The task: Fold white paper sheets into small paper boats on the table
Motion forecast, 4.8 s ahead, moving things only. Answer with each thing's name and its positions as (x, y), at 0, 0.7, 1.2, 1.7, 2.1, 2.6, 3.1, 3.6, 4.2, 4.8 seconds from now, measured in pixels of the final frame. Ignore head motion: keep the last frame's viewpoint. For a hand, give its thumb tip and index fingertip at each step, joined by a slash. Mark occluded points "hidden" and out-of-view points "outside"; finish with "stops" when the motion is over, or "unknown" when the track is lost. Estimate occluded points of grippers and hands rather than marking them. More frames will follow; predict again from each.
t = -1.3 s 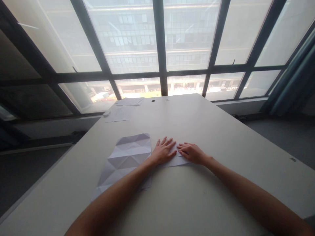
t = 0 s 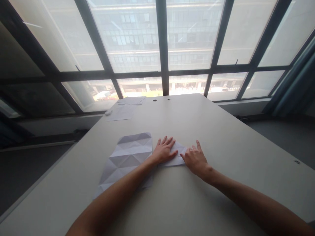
left hand: (178, 151)/(176, 140) (171, 144)/(167, 136) (169, 143)/(169, 128) (176, 153)/(180, 151) (179, 156)/(183, 152) (180, 156)/(182, 147) (180, 157)/(184, 149) (180, 157)/(183, 152) (179, 154)/(182, 154) (180, 153)/(181, 143)
right hand: (181, 155)/(187, 155) (183, 152)/(177, 146) (183, 151)/(178, 146) (184, 151)/(178, 144) (184, 150)/(178, 144) (184, 148)/(183, 148) (183, 146)/(185, 139) (185, 145)/(184, 140) (185, 146)/(185, 143) (182, 150)/(179, 142)

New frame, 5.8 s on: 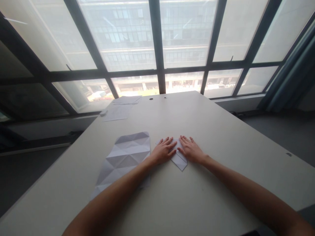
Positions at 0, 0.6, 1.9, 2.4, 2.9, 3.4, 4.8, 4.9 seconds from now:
small folded white paper: (178, 152) (179, 152) (179, 152) (176, 152) (174, 149) (178, 142) stops
right hand: (179, 148)/(179, 139) (184, 144)/(182, 136) (184, 144)/(182, 139) (182, 145)/(179, 144) (181, 146)/(181, 147) (182, 145)/(186, 146) (179, 148)/(177, 142) (179, 149)/(177, 143)

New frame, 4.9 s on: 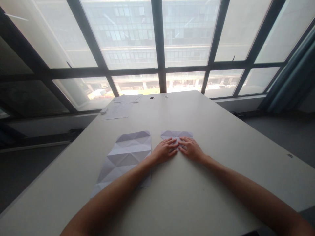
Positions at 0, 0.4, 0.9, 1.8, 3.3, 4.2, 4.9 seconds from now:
left hand: (177, 151)/(180, 144) (175, 149)/(179, 145) (177, 150)/(179, 146) (177, 152)/(180, 148) (178, 149)/(178, 141) (177, 150)/(175, 140) (171, 143)/(166, 137)
right hand: (180, 148)/(177, 142) (178, 149)/(177, 142) (179, 149)/(176, 143) (188, 138)/(185, 131) (181, 146)/(180, 144) (178, 147)/(180, 138) (182, 144)/(185, 136)

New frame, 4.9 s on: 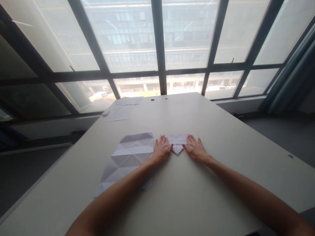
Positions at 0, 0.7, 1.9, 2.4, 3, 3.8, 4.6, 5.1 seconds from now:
left hand: (172, 144)/(167, 138) (168, 144)/(166, 137) (169, 146)/(170, 133) (167, 138)/(169, 132) (168, 145)/(174, 146) (166, 141)/(167, 137) (181, 153)/(182, 139) (179, 153)/(180, 142)
right hand: (183, 145)/(186, 137) (189, 142)/(193, 135) (191, 141)/(190, 133) (192, 135)/(190, 136) (192, 142)/(188, 141) (191, 138)/(191, 137) (176, 149)/(176, 139) (180, 150)/(184, 138)

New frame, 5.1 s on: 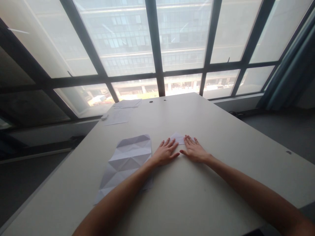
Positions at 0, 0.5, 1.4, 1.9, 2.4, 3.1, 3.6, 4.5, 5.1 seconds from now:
left hand: (179, 154)/(179, 143) (180, 154)/(179, 143) (173, 147)/(166, 139) (173, 145)/(172, 135) (178, 151)/(178, 142) (178, 151)/(178, 142) (178, 151)/(178, 143) (177, 151)/(177, 142) (175, 152)/(176, 144)
right hand: (180, 150)/(184, 138) (183, 143)/(189, 132) unknown

